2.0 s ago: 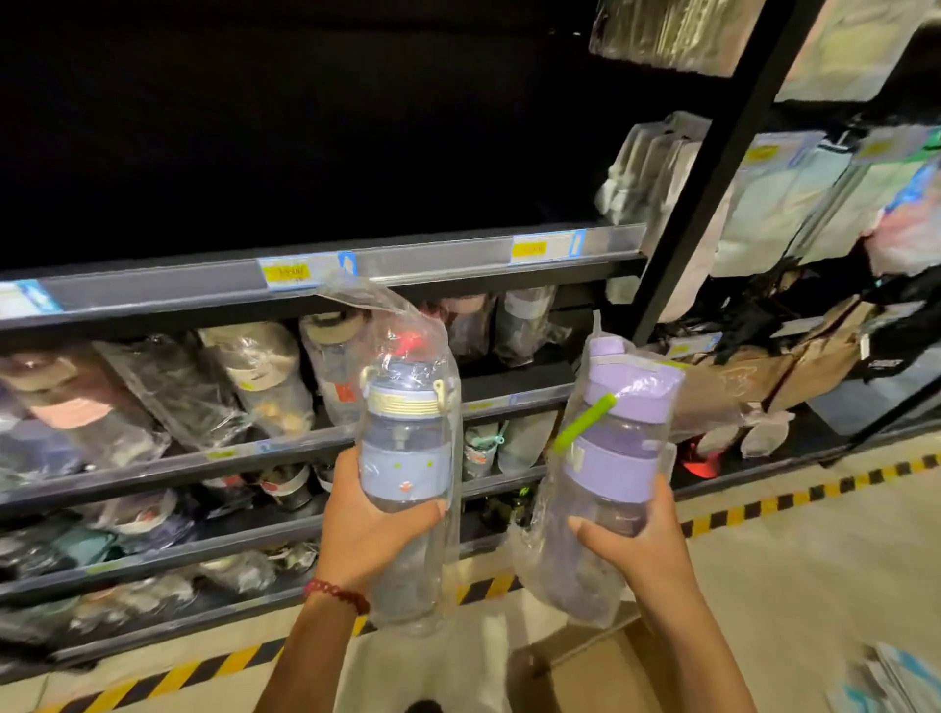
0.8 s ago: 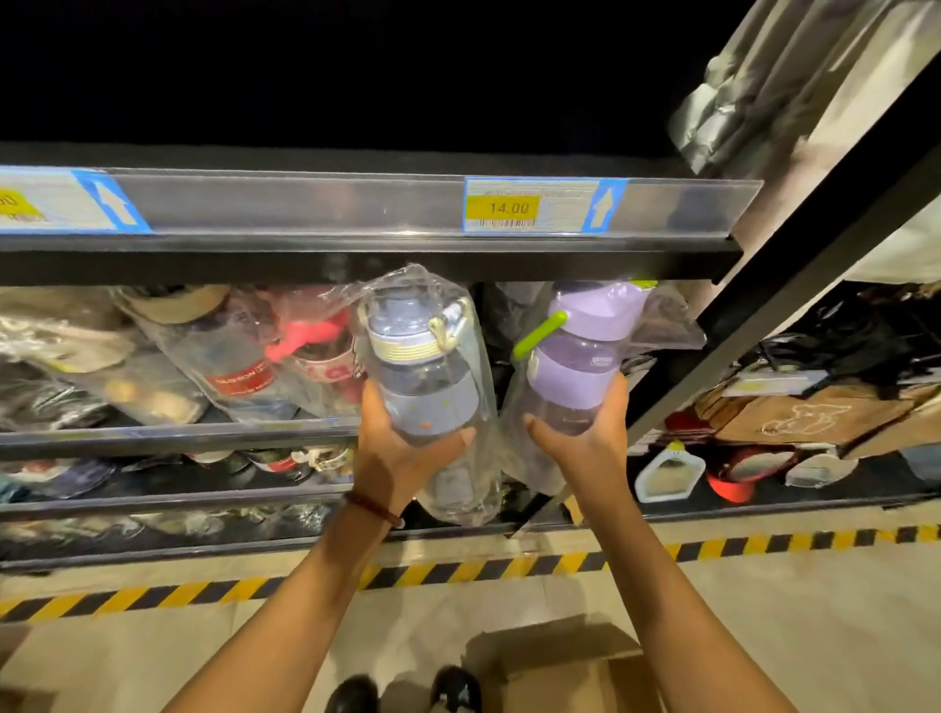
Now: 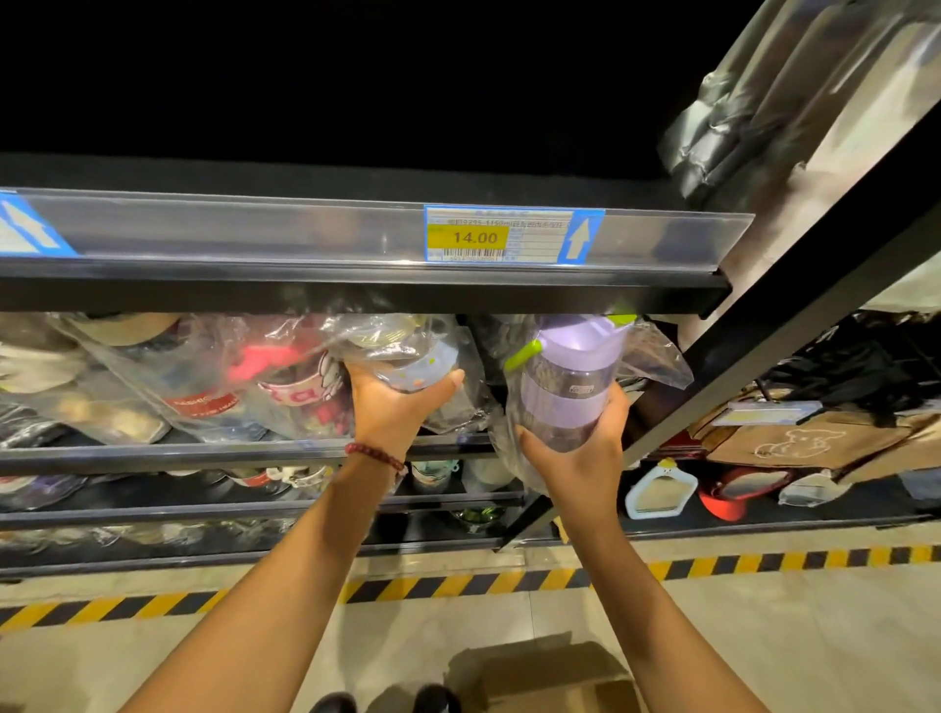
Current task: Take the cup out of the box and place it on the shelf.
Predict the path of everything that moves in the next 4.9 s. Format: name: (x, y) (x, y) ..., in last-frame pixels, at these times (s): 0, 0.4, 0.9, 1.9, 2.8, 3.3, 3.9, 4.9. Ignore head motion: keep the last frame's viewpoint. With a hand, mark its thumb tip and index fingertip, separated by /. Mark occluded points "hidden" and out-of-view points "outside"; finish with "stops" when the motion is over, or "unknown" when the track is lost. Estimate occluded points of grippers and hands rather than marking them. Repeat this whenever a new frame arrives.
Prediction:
clear bottle with pale blue band and cream-rimmed lid: (415, 362) (404, 360) (414, 369) (426, 366) (424, 369) (421, 379) (421, 379) hidden
purple bottle with green strap: (563, 401) (544, 396) (536, 384) (543, 359) (518, 364) (520, 371) (520, 371) hidden
left hand: (467, 378)/(394, 347) (451, 373)/(352, 348) (452, 393)/(379, 355) (459, 395)/(383, 352) (457, 397)/(386, 354) (410, 562)/(380, 499) outside unknown
right hand: (514, 430)/(588, 369) (502, 428)/(563, 356) (507, 412)/(560, 342) (501, 385)/(563, 335) (484, 405)/(505, 379) (466, 516)/(494, 448) outside unknown

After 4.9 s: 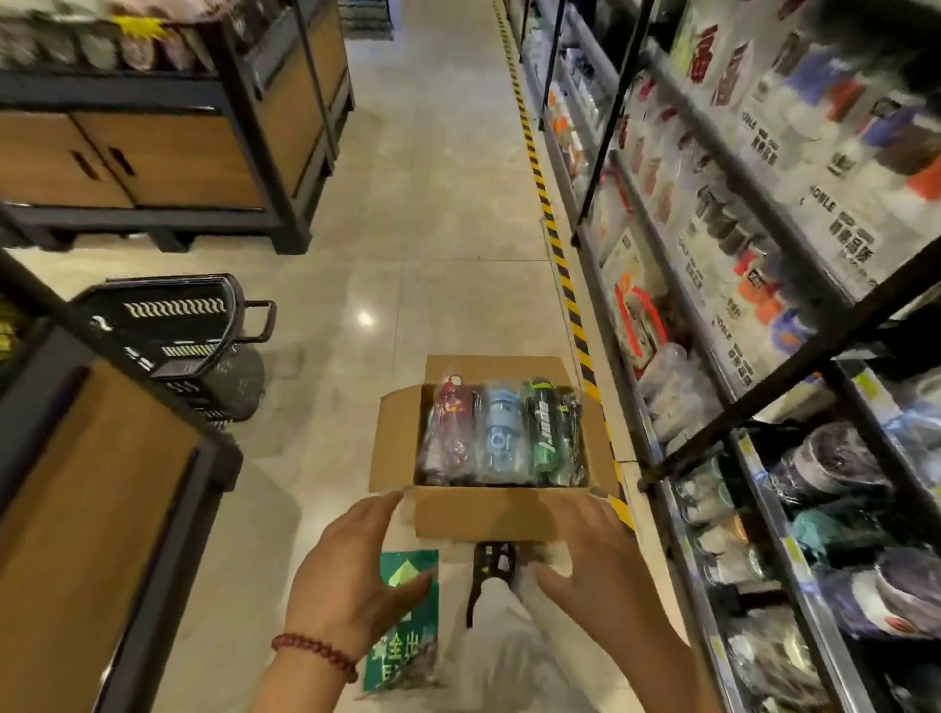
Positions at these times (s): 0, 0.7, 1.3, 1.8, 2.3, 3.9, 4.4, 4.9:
bottle with red lid and red printed band: (454, 429) (454, 429) (450, 423) (448, 384) (501, 230) outside outside outside
light blue bottle with lettering: (501, 432) (501, 432) (500, 428) (516, 399) (592, 237) hidden hidden outside
left hand: (445, 561)/(406, 473) (455, 404)/(432, 397) (472, 430)/(448, 428) (471, 386)/(446, 388) (518, 248)/(501, 230) outside unknown
right hand: (530, 583)/(537, 512) (502, 407)/(507, 392) (481, 430)/(513, 423) (497, 399)/(524, 388) (563, 248)/(597, 221) unknown

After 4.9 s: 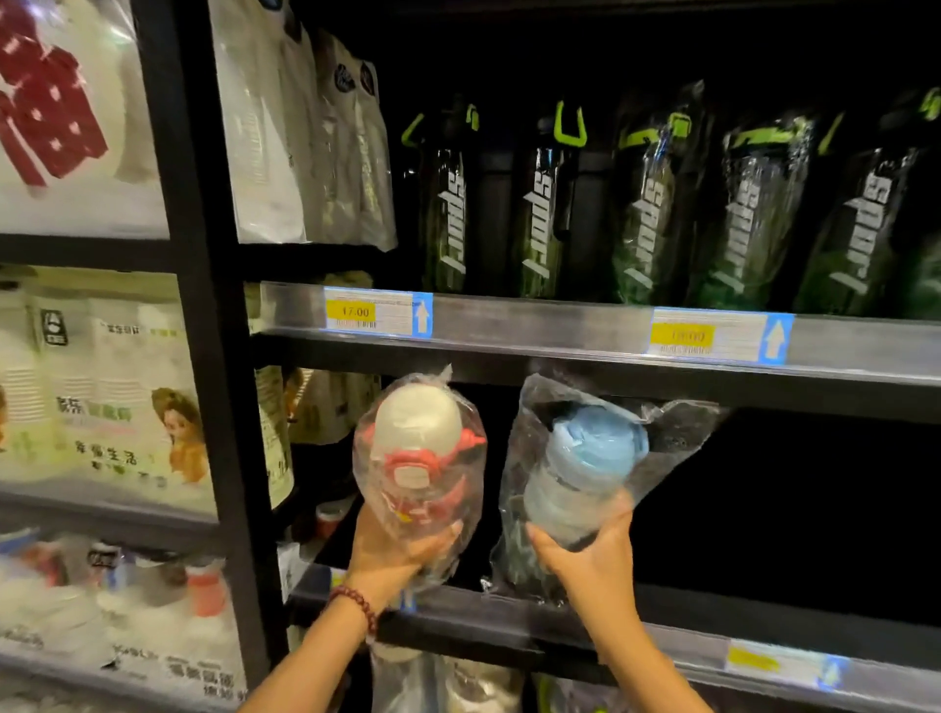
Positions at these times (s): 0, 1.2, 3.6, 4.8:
bottle with red lid and red printed band: (418, 478) (434, 467) (420, 442) hidden
light blue bottle with lettering: (570, 492) (531, 482) (497, 450) hidden
left hand: (462, 540)/(424, 510) (474, 495)/(420, 487) (433, 487)/(399, 459) outside
right hand: (523, 528)/(585, 478) (500, 500)/(549, 462) (471, 513)/(510, 471) outside

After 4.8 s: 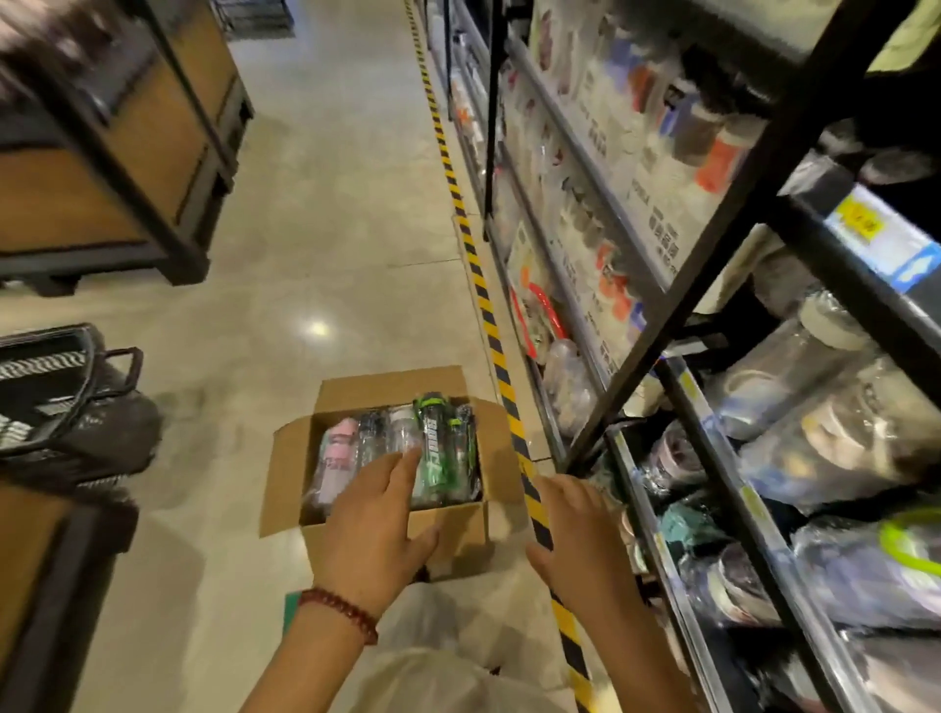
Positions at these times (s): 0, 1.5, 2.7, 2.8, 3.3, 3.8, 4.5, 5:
smoky gray bottle with black lid: (370, 441) (370, 441) (344, 382) (341, 359) (345, 212) (452, 166) outside outside
black and green sport bottle: (434, 448) (434, 448) (409, 382) (408, 355) (435, 226) (567, 294) hidden hidden
left hand: (437, 548)/(419, 460) (370, 452)/(353, 437) (365, 377)/(344, 370) (362, 353)/(341, 343) (363, 216)/(352, 192) (458, 166)/(474, 108) outside outside
right hand: (521, 547)/(525, 483) (410, 438)/(429, 412) (383, 377)/(427, 361) (382, 350)/(429, 335) (392, 225)/(481, 201) (499, 277)/(674, 237) unknown

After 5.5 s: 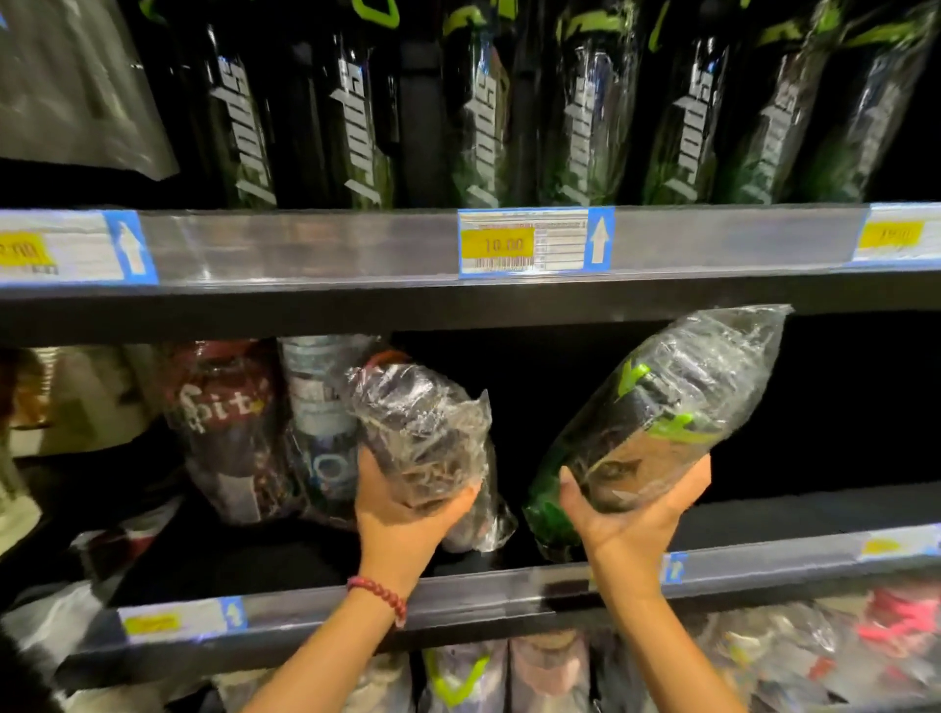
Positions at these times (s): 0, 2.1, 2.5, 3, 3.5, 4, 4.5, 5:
smoky gray bottle with black lid: (434, 456) (452, 420) (443, 409) (433, 405) stops
black and green sport bottle: (647, 434) (548, 413) (533, 409) (519, 406) stops
left hand: (466, 484)/(405, 429) (481, 464)/(417, 424) (475, 458)/(409, 412) (464, 456)/(400, 411) (473, 453)/(416, 422) outside/(414, 687) outside unknown
right hand: (553, 476)/(676, 433) (521, 476)/(560, 419) (517, 467)/(546, 402) (502, 472)/(526, 400) (521, 468)/(560, 398) outside/(539, 654) outside unknown

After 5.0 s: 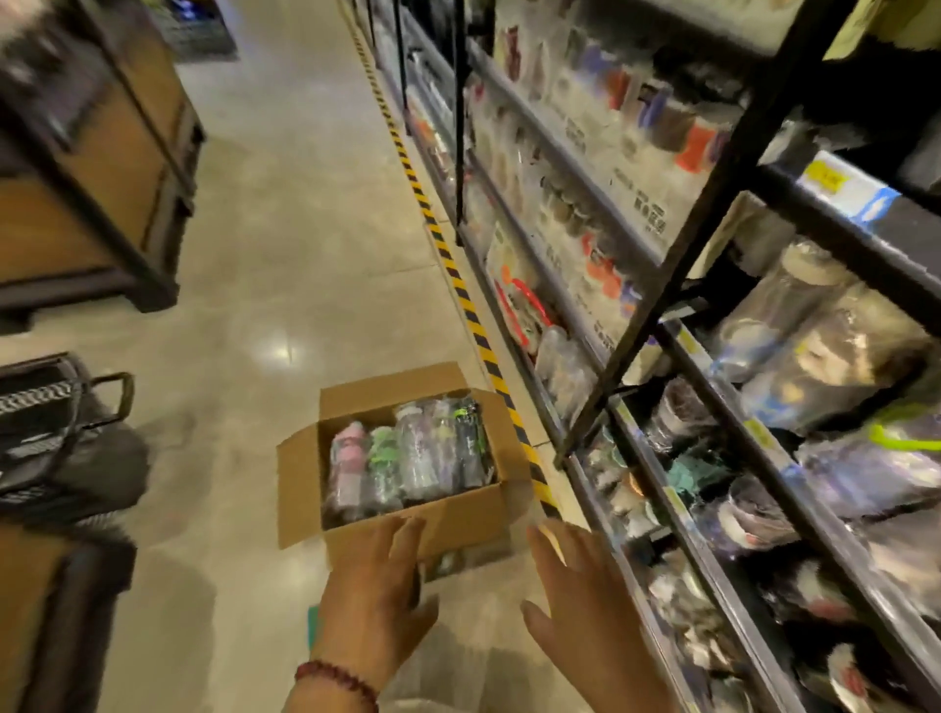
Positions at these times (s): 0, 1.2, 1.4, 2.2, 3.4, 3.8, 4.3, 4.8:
clear bottle with pink lid and band: (348, 470) (348, 470) (350, 468) (343, 415) (365, 369) (629, 602) outside outside
clear bottle with white lid: (416, 451) (416, 451) (419, 449) (414, 399) (507, 471) outside hidden outside
left hand: (445, 612)/(431, 525) (363, 471)/(340, 463) (367, 477)/(341, 475) (360, 421)/(336, 421) (361, 417)/(371, 367) outside/(631, 582) outside outside
right hand: (512, 685)/(528, 561) (403, 455)/(425, 434) (400, 462)/(431, 447) (393, 405)/(424, 397) (449, 472)/(537, 447) outside unknown

